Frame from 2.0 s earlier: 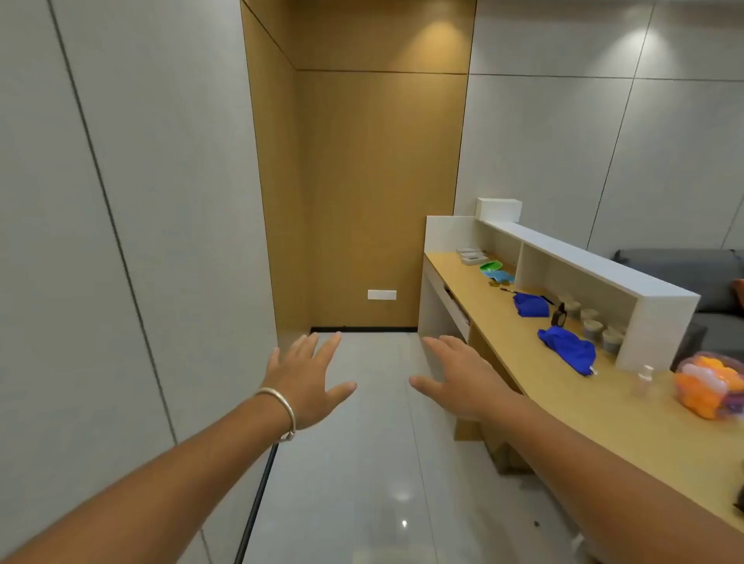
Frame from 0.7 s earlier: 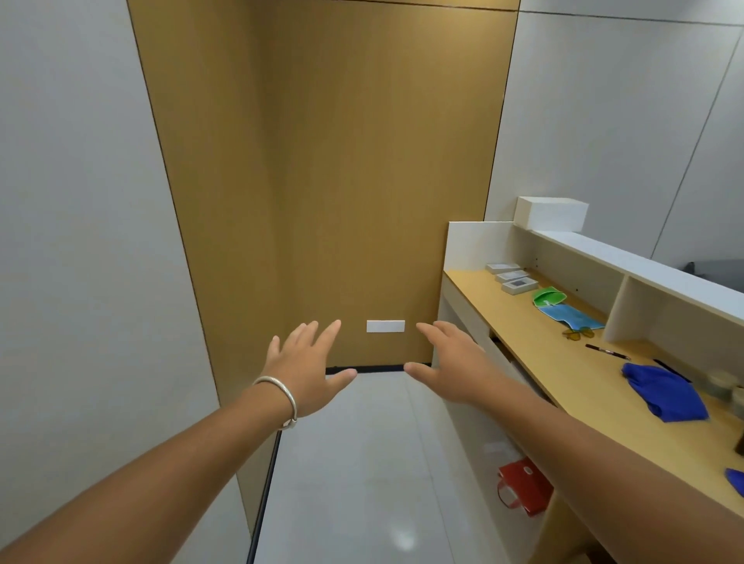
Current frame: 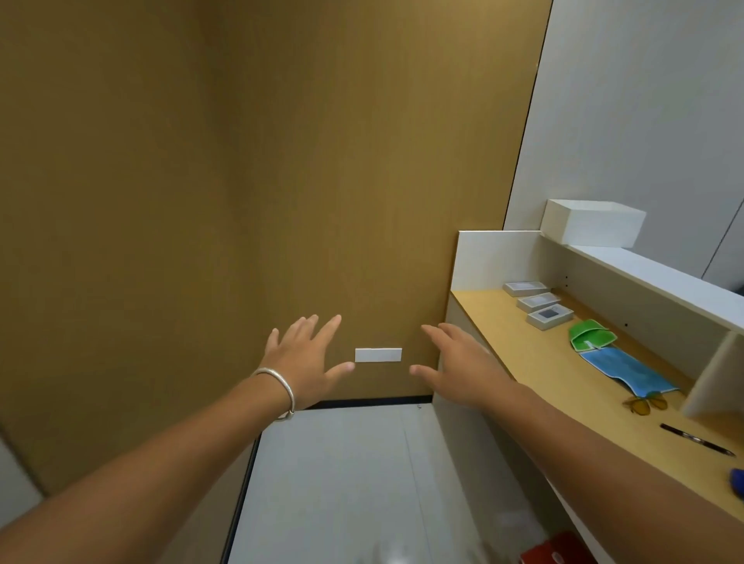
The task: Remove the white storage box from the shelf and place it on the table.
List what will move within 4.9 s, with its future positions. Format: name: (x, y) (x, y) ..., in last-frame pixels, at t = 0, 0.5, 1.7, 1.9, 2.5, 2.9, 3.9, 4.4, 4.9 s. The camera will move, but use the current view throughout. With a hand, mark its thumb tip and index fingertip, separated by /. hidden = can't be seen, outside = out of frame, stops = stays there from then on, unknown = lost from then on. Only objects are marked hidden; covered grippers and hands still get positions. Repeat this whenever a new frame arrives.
white storage box: (593, 223) (593, 223) (593, 223) (593, 223) (593, 223) (583, 222) (533, 278) (504, 311) (514, 314)
left hand: (351, 358)/(336, 311) (355, 273)/(349, 250) (479, 237)/(482, 225) (504, 237)/(510, 226) (566, 217)/(573, 201) (574, 217)/(565, 215) (492, 254)/(488, 255) (469, 291)/(466, 287) (478, 289)/(475, 293)
right hand: (410, 363)/(424, 320) (394, 283)/(408, 262) (510, 250)/(526, 242) (532, 252)/(552, 245) (569, 251)/(591, 247) (580, 261)/(603, 258) (526, 268)/(546, 264) (499, 311)/(504, 314) (501, 322)/(509, 323)

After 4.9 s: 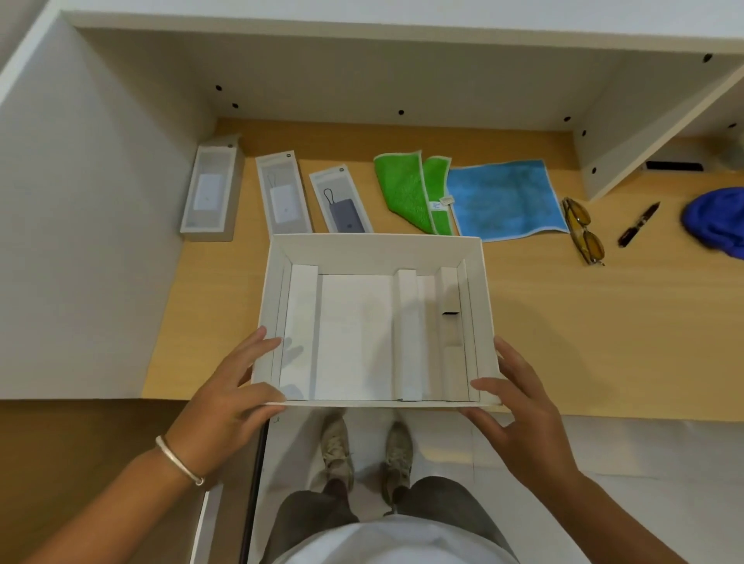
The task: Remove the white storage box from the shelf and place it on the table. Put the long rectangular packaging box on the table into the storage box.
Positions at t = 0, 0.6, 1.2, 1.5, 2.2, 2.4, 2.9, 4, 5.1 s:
long white packaging box: (212, 191) (212, 191) (212, 191) (212, 191) (216, 176) (213, 157) (338, 276) (342, 318) (336, 330)
long white packaging box: (284, 195) (284, 195) (284, 195) (284, 195) (276, 173) (293, 147) (436, 254) (398, 310) (389, 328)
left hand: (288, 410)/(285, 412) (271, 360)/(257, 303) (221, 220)/(207, 189) (226, 214)/(203, 190) (235, 211)/(213, 177) (232, 195)/(208, 150) (351, 356)/(342, 282) (371, 369)/(330, 302) (355, 188)/(333, 141)
right hand: (463, 414)/(468, 391) (453, 366)/(465, 312) (274, 225)/(283, 180) (251, 207)/(263, 160) (273, 213)/(271, 153) (280, 183)/(284, 115) (418, 328)/(442, 232) (365, 357)/(388, 297) (416, 192)/(428, 142)

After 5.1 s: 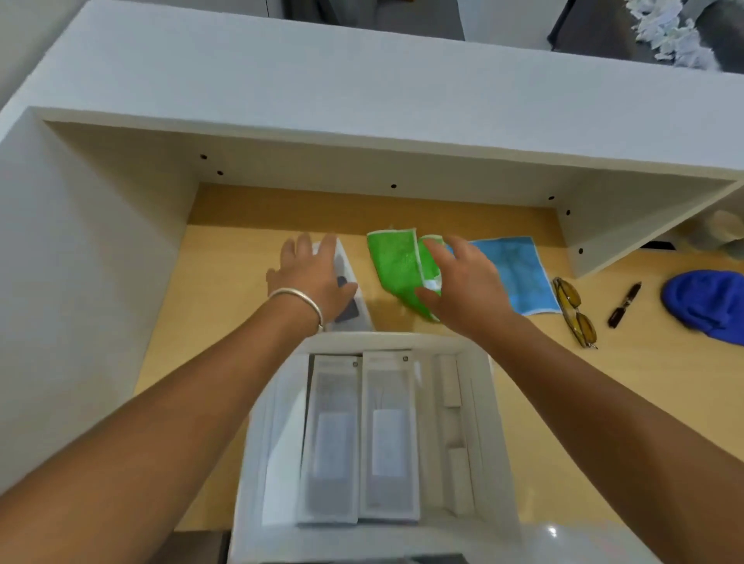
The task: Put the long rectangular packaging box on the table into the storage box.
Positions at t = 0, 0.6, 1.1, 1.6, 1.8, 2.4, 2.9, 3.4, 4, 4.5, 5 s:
white storage box: (378, 448) (378, 448) (378, 448) (378, 448) (378, 448) (378, 448) (378, 448) (378, 448) (378, 448) (380, 437) (472, 428)
long packaging box with dark product picture: (343, 293) (348, 282) (337, 259) (370, 266) (376, 250) (369, 231) (323, 275) (324, 395) (323, 391) (488, 441) (488, 441)
green towel: (405, 267) (389, 271) (428, 245) (445, 269) (444, 262) (435, 254) (426, 265) (420, 373) (400, 369) (611, 421) (611, 421)
left hand: (353, 282)/(329, 230) (368, 294)/(343, 244) (317, 255)/(306, 187) (355, 291)/(327, 241) (382, 282)/(352, 231) (380, 276)/(370, 225) (341, 355)/(321, 278) (330, 515)/(316, 433) (354, 471)/(324, 405) (259, 471)/(244, 409) (371, 470)/(366, 404)
right hand: (419, 289)/(430, 238) (412, 283)/(398, 268) (456, 268)/(448, 247) (475, 297)/(470, 274) (473, 276)/(472, 256) (465, 255)/(465, 238) (466, 307)/(463, 277) (451, 449)/(449, 416) (437, 441)/(441, 392) (460, 451)/(473, 387) (562, 456)/(578, 395)

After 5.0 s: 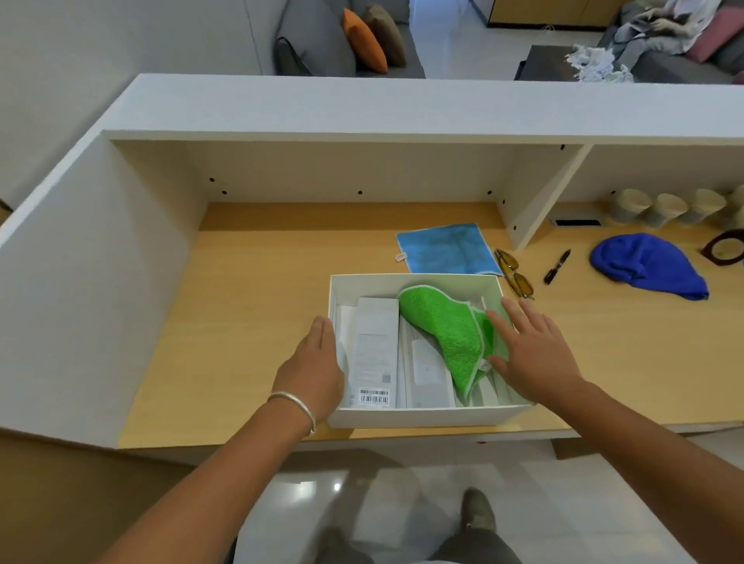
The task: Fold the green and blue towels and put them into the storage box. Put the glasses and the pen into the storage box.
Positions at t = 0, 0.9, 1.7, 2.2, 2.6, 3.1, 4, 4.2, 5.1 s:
white storage box: (421, 351) (508, 357) stops
light blue towel: (448, 250) (448, 250) (444, 261) (469, 231) (525, 281) (538, 355) (528, 360) stops
yellow-tinted glasses: (514, 274) (514, 274) (514, 274) (514, 274) (514, 274) (514, 274) (523, 270) (518, 275) (528, 249)
black pen: (557, 266) (557, 266) (557, 266) (557, 266) (557, 266) (557, 266) (557, 266) (556, 267) (624, 235)
left hand: (328, 358)/(324, 313) (457, 264)/(441, 233) (431, 263)/(433, 253) (460, 232)/(459, 241) (547, 288)/(540, 294) (567, 306)/(541, 302) (531, 261)/(500, 254) (523, 268)/(495, 260) (527, 249)/(521, 232)
right hand: (483, 353)/(490, 304) (551, 257)/(553, 222) (472, 256)/(458, 248) (506, 227)/(495, 220) (584, 279)/(567, 268) (608, 299)/(583, 278) (568, 265)/(567, 255) (557, 268)/(557, 265) (605, 245)/(601, 240)

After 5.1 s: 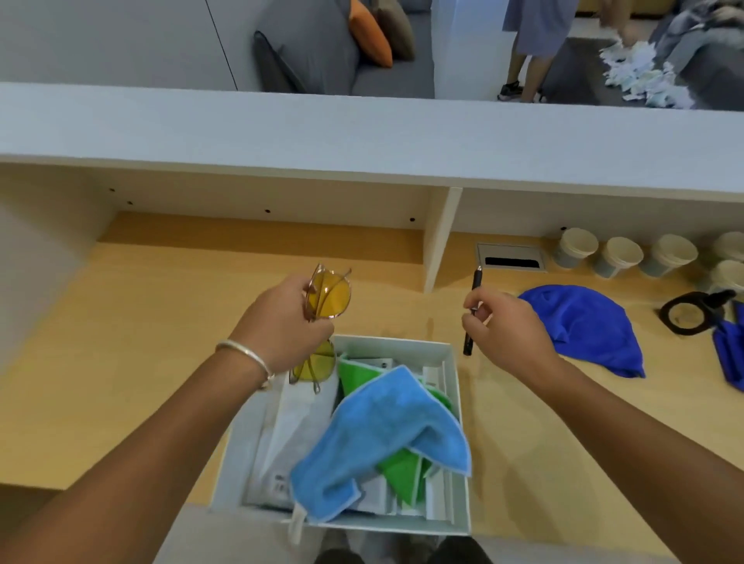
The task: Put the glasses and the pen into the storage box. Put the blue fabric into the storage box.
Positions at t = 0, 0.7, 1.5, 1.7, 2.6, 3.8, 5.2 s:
white storage box: (346, 436) (346, 436) (346, 436) (346, 436) (429, 429) (656, 452) (656, 452)
yellow-tinted glasses: (321, 326) (312, 414) (314, 412) (545, 444) stops
black pen: (473, 310) (345, 410) (603, 437) stops
royal blue fabric: (585, 327) (585, 327) (585, 327) (585, 327) (585, 327) (585, 327) (601, 326)
royal blue fabric: (730, 347) (730, 347) (730, 347) (730, 347) (730, 347) (730, 347) outside
left hand: (328, 323)/(326, 300) (287, 423)/(264, 361) (290, 416)/(279, 373) (262, 403)/(261, 357) (306, 430)/(323, 364) (621, 387)/(598, 330) (602, 316)/(603, 310)
right hand: (467, 315)/(464, 308) (310, 425)/(319, 413) (399, 434)/(402, 388) (409, 432)/(417, 377) (496, 446)/(508, 393) outside outside

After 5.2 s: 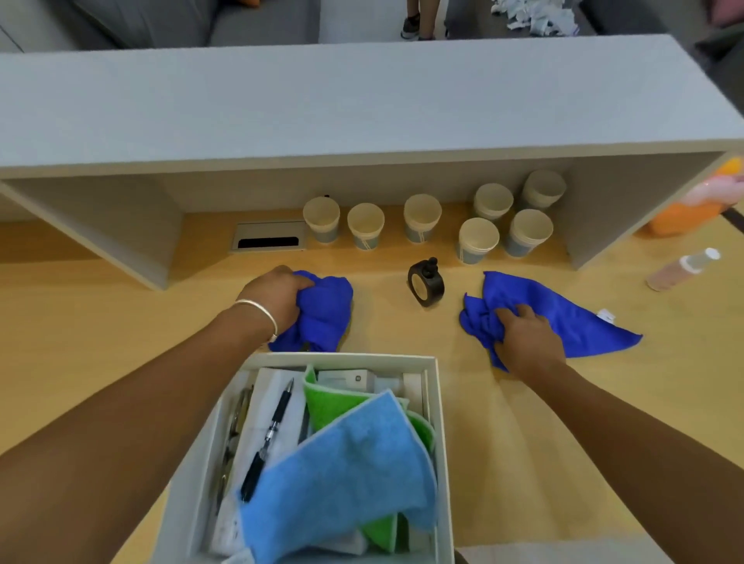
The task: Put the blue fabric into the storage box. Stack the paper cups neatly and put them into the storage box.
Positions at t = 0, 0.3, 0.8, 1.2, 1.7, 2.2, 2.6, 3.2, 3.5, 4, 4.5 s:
royal blue fabric: (316, 312) (292, 306) (259, 419) (230, 434) (245, 421) (269, 414) (264, 422) stops
royal blue fabric: (537, 319) (516, 318) (413, 348) (348, 421) (379, 405) (399, 398) (399, 415) stops
paper cup: (322, 219) (322, 219) (322, 219) (322, 219) (322, 219) (322, 219) (322, 219) (322, 219) (322, 219) (329, 213) (283, 242)
paper cup: (366, 226) (366, 226) (366, 226) (366, 226) (366, 226) (366, 226) (366, 226) (366, 226) (366, 226) (362, 227) (339, 284)
left hand: (297, 304)/(315, 294) (259, 315)/(287, 279) (214, 420)/(249, 377) (244, 452)/(249, 388) (283, 440)/(271, 376) (299, 431)/(284, 367) (260, 406)/(252, 334) (297, 263)/(283, 219) (327, 241)/(309, 196) (341, 229)/(327, 203) (304, 262)/(285, 214)
right hand: (500, 340)/(501, 312) (521, 346)/(517, 317) (410, 426)/(401, 357) (333, 508)/(316, 446) (360, 449)/(355, 386) (354, 435)/(355, 380) (339, 423)/(356, 350) (389, 262)/(408, 214) (364, 242)/(371, 192) (359, 240)/(362, 203) (330, 307)/(330, 244)

